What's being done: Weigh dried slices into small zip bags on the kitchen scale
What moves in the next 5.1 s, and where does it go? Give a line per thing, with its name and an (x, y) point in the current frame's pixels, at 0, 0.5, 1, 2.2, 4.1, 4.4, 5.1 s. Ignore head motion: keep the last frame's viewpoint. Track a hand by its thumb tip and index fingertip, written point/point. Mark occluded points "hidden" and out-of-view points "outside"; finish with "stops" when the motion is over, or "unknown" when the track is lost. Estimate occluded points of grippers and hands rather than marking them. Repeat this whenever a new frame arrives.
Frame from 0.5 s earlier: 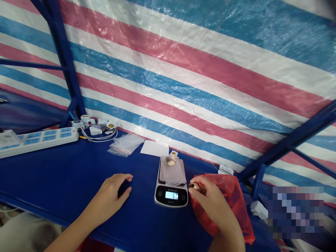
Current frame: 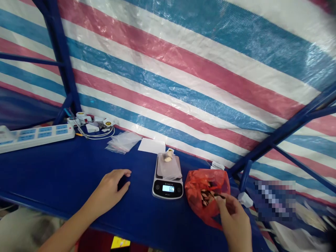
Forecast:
pale dried slice with dark rind: (219, 196) (190, 193) (175, 180) (167, 165) stops
right hand: (217, 195)/(219, 195) (189, 197)/(191, 192) (172, 180)/(176, 184) unknown

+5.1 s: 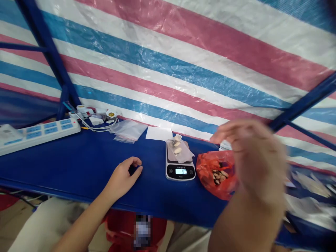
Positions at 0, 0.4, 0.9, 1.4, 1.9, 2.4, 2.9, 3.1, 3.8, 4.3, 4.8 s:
pale dried slice with dark rind: hidden hidden hidden (222, 171) (201, 165) (184, 157) (185, 157) (185, 157) (185, 157) (185, 157) (189, 158)
left hand: (141, 166)/(141, 165) (144, 165)/(140, 166) (143, 165)/(129, 171) (143, 166)/(130, 172) (144, 166)/(131, 172) (143, 166)/(131, 172) (142, 164)/(130, 170) (143, 163)/(131, 169) (142, 163)/(131, 169) (147, 161)/(141, 167) (175, 153)/(182, 149)
right hand: (209, 145)/(205, 142) (204, 148)/(200, 148) (217, 175)/(216, 173) (219, 173)/(219, 174) (204, 165)/(200, 165) (190, 160)/(188, 160) (202, 149)/(199, 148) (201, 148)/(198, 147) (197, 157)/(195, 160) (185, 162)/(185, 154) (188, 160)/(186, 160)

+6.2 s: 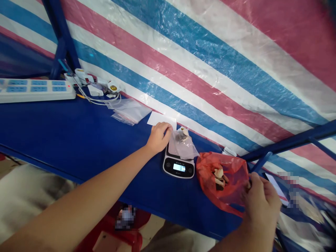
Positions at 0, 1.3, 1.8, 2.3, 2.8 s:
left hand: (170, 129)/(172, 132) (176, 137)/(180, 134) (165, 124)/(154, 131) (165, 126)/(154, 132) (160, 123)/(164, 135)
right hand: (249, 173)/(247, 175) (194, 158)/(198, 158) (205, 161)/(217, 174) (212, 160)/(221, 177) (213, 172)/(213, 173)

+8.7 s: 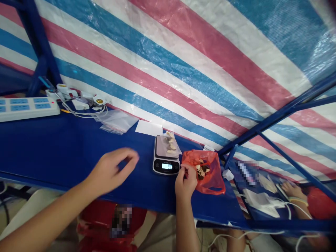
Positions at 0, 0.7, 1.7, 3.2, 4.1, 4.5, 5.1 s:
small dried slice piece: hidden (196, 166) (207, 178) (207, 180) (205, 175) (206, 175) (211, 180)
left hand: (140, 156)/(142, 159) (156, 136)/(152, 141) stops

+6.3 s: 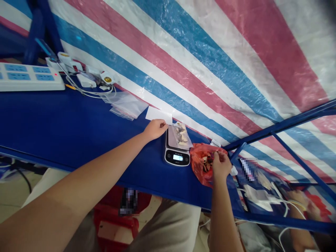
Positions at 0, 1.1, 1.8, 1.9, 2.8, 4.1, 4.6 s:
small clear zip bag with dried slices: (181, 137) (181, 137) (179, 136) (180, 135) (180, 135) (180, 135) (186, 131)
small dried slice piece: (216, 153) (189, 151) hidden hidden hidden hidden hidden
left hand: (168, 125)/(164, 130) (168, 125)/(164, 130) (170, 125)/(173, 121) (168, 123)/(170, 120) (163, 120)/(165, 119) (166, 122)/(159, 125) (165, 124)/(162, 123)
right hand: (216, 152)/(217, 153) (188, 150)/(188, 152) (189, 145)/(188, 146) (194, 150)/(194, 154) (202, 161)/(195, 168) (193, 153)/(197, 153) (198, 125)/(195, 124)

